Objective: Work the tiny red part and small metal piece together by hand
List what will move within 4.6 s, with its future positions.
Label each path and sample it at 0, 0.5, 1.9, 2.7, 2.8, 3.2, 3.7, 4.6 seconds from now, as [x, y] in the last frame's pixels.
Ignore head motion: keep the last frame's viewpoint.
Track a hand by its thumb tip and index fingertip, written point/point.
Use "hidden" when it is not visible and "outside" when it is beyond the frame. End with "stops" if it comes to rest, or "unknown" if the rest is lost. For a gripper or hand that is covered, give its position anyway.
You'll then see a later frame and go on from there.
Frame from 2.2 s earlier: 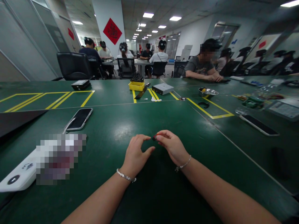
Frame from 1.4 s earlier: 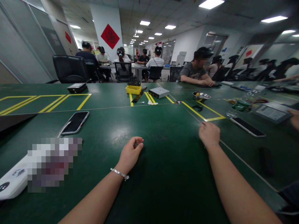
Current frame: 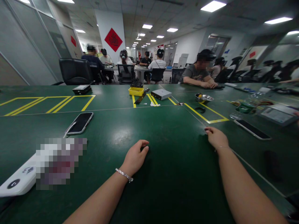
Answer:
tiny red part: hidden [209, 135] [151, 145] [149, 143] [149, 143] [148, 144] [174, 128] [214, 136]
small metal piece: [206, 131] hidden [146, 143] [146, 145] [145, 145] [144, 146] [176, 128] [212, 135]
left hand: [147, 147]/[149, 143] [149, 147]/[151, 143] [144, 142]/[146, 141] [147, 147]/[147, 145] [147, 146]/[146, 144] [146, 147]/[146, 145] [145, 145]/[144, 138] [142, 141]/[145, 139]
right hand: [207, 131]/[204, 129] [151, 149]/[147, 147] [152, 144]/[151, 142] [151, 144]/[148, 142] [152, 143]/[147, 142] [151, 145]/[146, 144] [174, 127]/[173, 126] [174, 134]/[171, 129]

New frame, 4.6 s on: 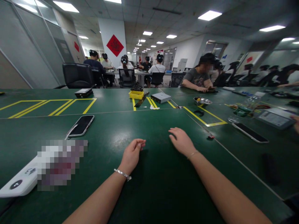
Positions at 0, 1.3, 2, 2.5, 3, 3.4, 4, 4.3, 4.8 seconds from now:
tiny red part: [212, 138] [196, 131] hidden hidden hidden [148, 143] stops
small metal piece: [210, 138] hidden hidden [137, 140] [141, 141] [140, 140] [141, 142] [139, 141] [142, 141]
left hand: [142, 143]/[145, 142] [145, 146]/[147, 144] [140, 140]/[143, 142] [137, 140]/[139, 136] [143, 144]/[141, 140] [139, 139]/[143, 140] [142, 143]/[142, 141] [137, 138]/[143, 144] [141, 141]/[143, 141]
right hand: [173, 137]/[170, 132] [196, 131]/[194, 129] [189, 132]/[190, 124] [204, 137]/[202, 136] [150, 141]/[150, 138] [151, 141]/[148, 142] [151, 143]/[148, 140] stops

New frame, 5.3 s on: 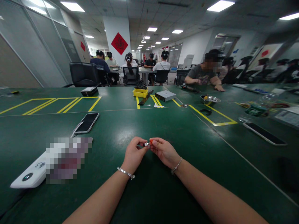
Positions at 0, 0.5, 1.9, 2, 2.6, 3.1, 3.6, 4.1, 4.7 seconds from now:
tiny red part: [150, 142] [148, 142] [148, 143] [148, 144] hidden hidden [215, 137] stops
small metal piece: [146, 144] [145, 145] [145, 146] [145, 146] [188, 127] [216, 138] [216, 138] [212, 135] [209, 132]
left hand: [148, 146]/[147, 144] [147, 146]/[146, 145] [147, 146]/[146, 147] [147, 146]/[146, 147] [147, 146]/[145, 139] [146, 146]/[147, 141] [151, 149]/[152, 138] [151, 149]/[151, 140] [150, 149]/[152, 143]
right hand: [153, 142]/[151, 140] [152, 144]/[147, 140] [151, 146]/[147, 142] [151, 147]/[147, 142] [190, 127]/[188, 126] [219, 134]/[216, 135] [151, 150]/[148, 138] [215, 136]/[212, 129] [209, 134]/[209, 133]

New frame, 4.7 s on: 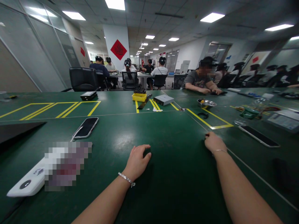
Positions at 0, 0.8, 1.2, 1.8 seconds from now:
tiny red part: [211, 140] [211, 140] [188, 142] [153, 143]
small metal piece: [206, 135] [146, 146] stops
left hand: [150, 153]/[151, 147] [145, 145]/[147, 145] [146, 146]/[146, 144] [147, 147]/[149, 145]
right hand: [206, 137]/[206, 136] [178, 136]/[178, 128] [206, 141]/[206, 142] [155, 142]/[153, 142]

